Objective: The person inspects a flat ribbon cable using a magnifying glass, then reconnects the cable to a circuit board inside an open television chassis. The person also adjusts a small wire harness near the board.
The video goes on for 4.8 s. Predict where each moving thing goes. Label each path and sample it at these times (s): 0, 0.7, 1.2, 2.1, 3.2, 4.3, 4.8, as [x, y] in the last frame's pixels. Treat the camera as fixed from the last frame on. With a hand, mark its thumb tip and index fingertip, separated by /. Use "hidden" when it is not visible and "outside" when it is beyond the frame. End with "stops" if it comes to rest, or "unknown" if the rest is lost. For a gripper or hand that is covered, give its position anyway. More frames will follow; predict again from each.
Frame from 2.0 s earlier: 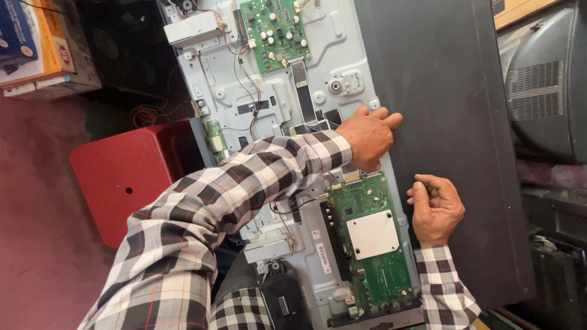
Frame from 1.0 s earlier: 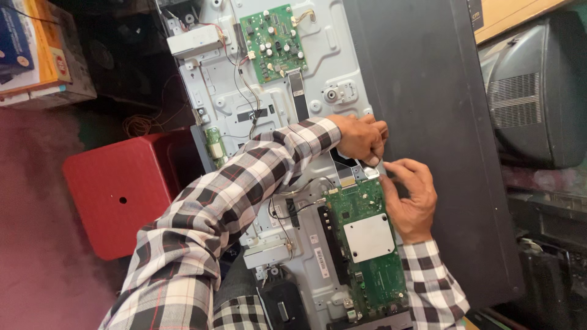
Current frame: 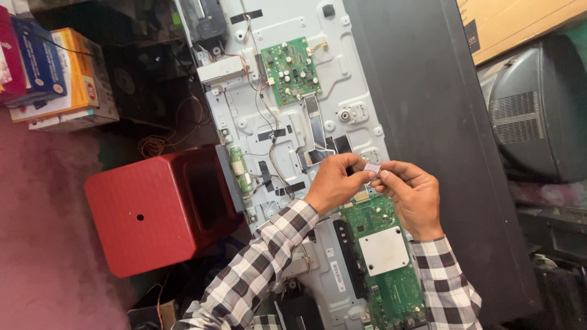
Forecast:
left hand: [372, 173]/[369, 172] [365, 171]/[363, 172] [364, 174]/[365, 172] [357, 179]/[359, 177] [357, 178]/[358, 176] [356, 182]/[359, 181] [357, 183]/[359, 181]
right hand: [386, 172]/[381, 164] [379, 166]/[371, 163] [379, 166]/[372, 166] [411, 148]/[409, 152] [364, 172]/[363, 172] [367, 182]/[369, 180] [381, 168]/[377, 172]

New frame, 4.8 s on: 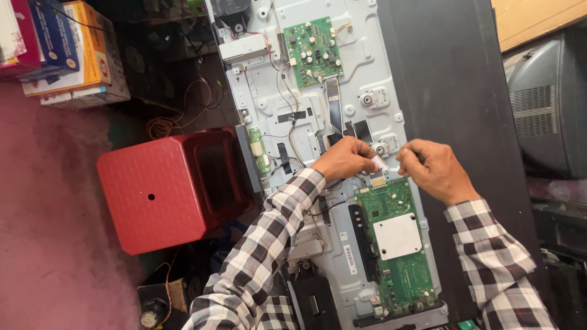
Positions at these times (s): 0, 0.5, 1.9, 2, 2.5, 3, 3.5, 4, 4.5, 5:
black and white flat ribbon cable: [338, 133] [339, 133] [332, 143] [334, 145] [374, 197] [418, 282] [407, 266] [404, 266] [396, 267] [361, 272]
left hand: [376, 168]/[378, 166] [376, 170]/[376, 171] [381, 162]/[377, 155] [384, 166]/[383, 160] [430, 256]/[446, 256] [381, 305]/[409, 284] [380, 250]/[390, 236] [376, 246]/[388, 240] [364, 242]/[376, 239] [321, 237]/[335, 238]
right hand: [404, 153]/[399, 158] [385, 167]/[385, 165] [439, 173]/[437, 180] [438, 174]/[437, 181] [437, 174]/[397, 186] [416, 232]/[407, 206] [416, 251]/[423, 227] [413, 256]/[420, 233] [404, 262]/[409, 237] [368, 275]/[376, 247]

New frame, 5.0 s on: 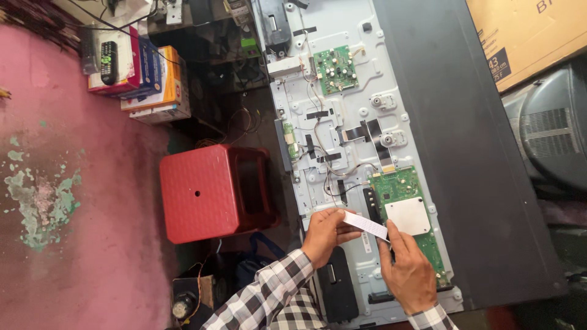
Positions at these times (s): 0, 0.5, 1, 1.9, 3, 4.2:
black and white flat ribbon cable: [374, 228] [416, 252] [463, 188] [454, 167] [454, 167] [377, 170]
left hand: [342, 211]/[354, 215] [333, 204]/[345, 211] [333, 214]/[339, 218] [372, 195]/[373, 191] [361, 204]/[365, 204] [270, 169]/[277, 184]
right hand: [381, 244]/[389, 219] [410, 233]/[410, 223] [464, 184]/[462, 180] [409, 179]/[411, 173] [495, 220]/[489, 222] [395, 226]/[394, 216]

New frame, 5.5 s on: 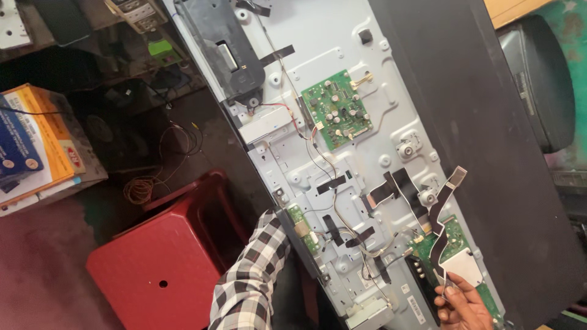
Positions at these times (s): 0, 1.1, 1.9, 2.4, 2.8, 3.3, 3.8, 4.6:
black and white flat ribbon cable: [437, 225] [447, 220] [523, 292] [511, 283] [477, 263] outside outside outside
left hand: [294, 179]/[287, 163] [277, 209]/[269, 195] outside [471, 293]/[447, 295] [462, 270]/[452, 270] outside outside outside
right hand: [451, 292]/[449, 276] [453, 283]/[453, 265] outside/[479, 305] outside outside outside outside outside

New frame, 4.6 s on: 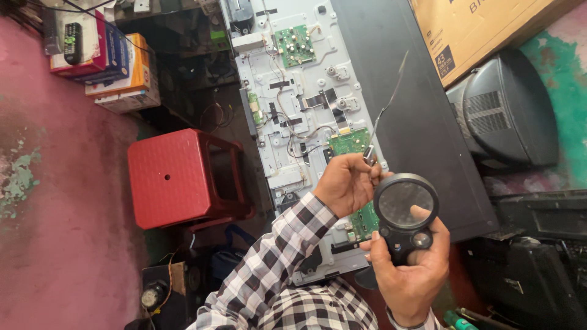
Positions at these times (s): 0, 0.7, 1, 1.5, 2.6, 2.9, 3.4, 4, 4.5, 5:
black and white flat ribbon cable: [381, 115] [376, 129] [385, 130] [387, 134] [389, 136] [389, 135] [387, 135] [386, 138] [387, 140] [388, 149]
black magnifying glass: [405, 225] [399, 232] [400, 237] [396, 244] [397, 246] [397, 248] [399, 249] [400, 249] [408, 247] [459, 177]
left hand: [369, 162]/[374, 160] [386, 149]/[421, 158] [390, 154]/[426, 165] [392, 160]/[424, 171] [393, 164]/[424, 175] [393, 166]/[424, 176] [392, 166]/[424, 177] [392, 167]/[423, 178] [390, 169]/[422, 177] [382, 198]/[399, 186]
right hand: [378, 235]/[414, 208] [370, 243]/[408, 217] [372, 249]/[411, 221] [368, 254]/[407, 228] [370, 255]/[408, 229] [369, 257]/[408, 230] [370, 257]/[408, 229] [371, 258]/[410, 230] [378, 257]/[415, 237] [429, 172]/[448, 166]

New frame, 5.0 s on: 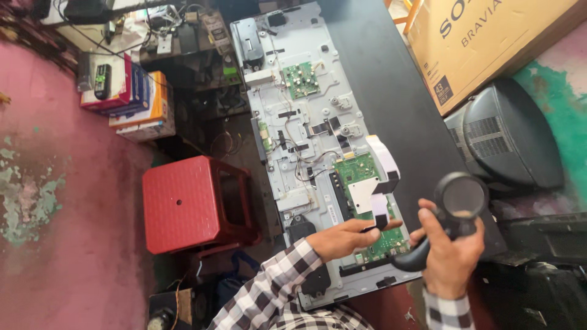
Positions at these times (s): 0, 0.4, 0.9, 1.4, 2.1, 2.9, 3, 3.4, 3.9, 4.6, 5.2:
black and white flat ribbon cable: [387, 186] [389, 210] [371, 237] [359, 249] [354, 255] [353, 260] [353, 261] [353, 264] [351, 255] [340, 262] [346, 260]
black magnifying glass: [454, 218] [415, 205] [417, 242] [376, 251] [374, 259] [378, 264] [377, 264] [377, 267] [370, 265] [406, 291] [421, 286]
left hand: [379, 234]/[397, 223] [367, 266]/[376, 253] [371, 201]/[382, 200] [364, 220]/[377, 221] [364, 228]/[375, 226] [365, 235]/[373, 229] [364, 233]/[373, 228] [362, 234]/[373, 230] [362, 232]/[376, 230] [344, 229]/[356, 235] [349, 226]/[361, 238]
right hand: [426, 211]/[444, 207] [396, 205]/[408, 200] [392, 245]/[413, 238] [354, 268]/[374, 246] [351, 269]/[375, 250] [354, 272]/[377, 256] [353, 273]/[378, 258] [353, 274]/[378, 260] [345, 272]/[372, 254] [386, 298]/[405, 285] [400, 294]/[418, 283]

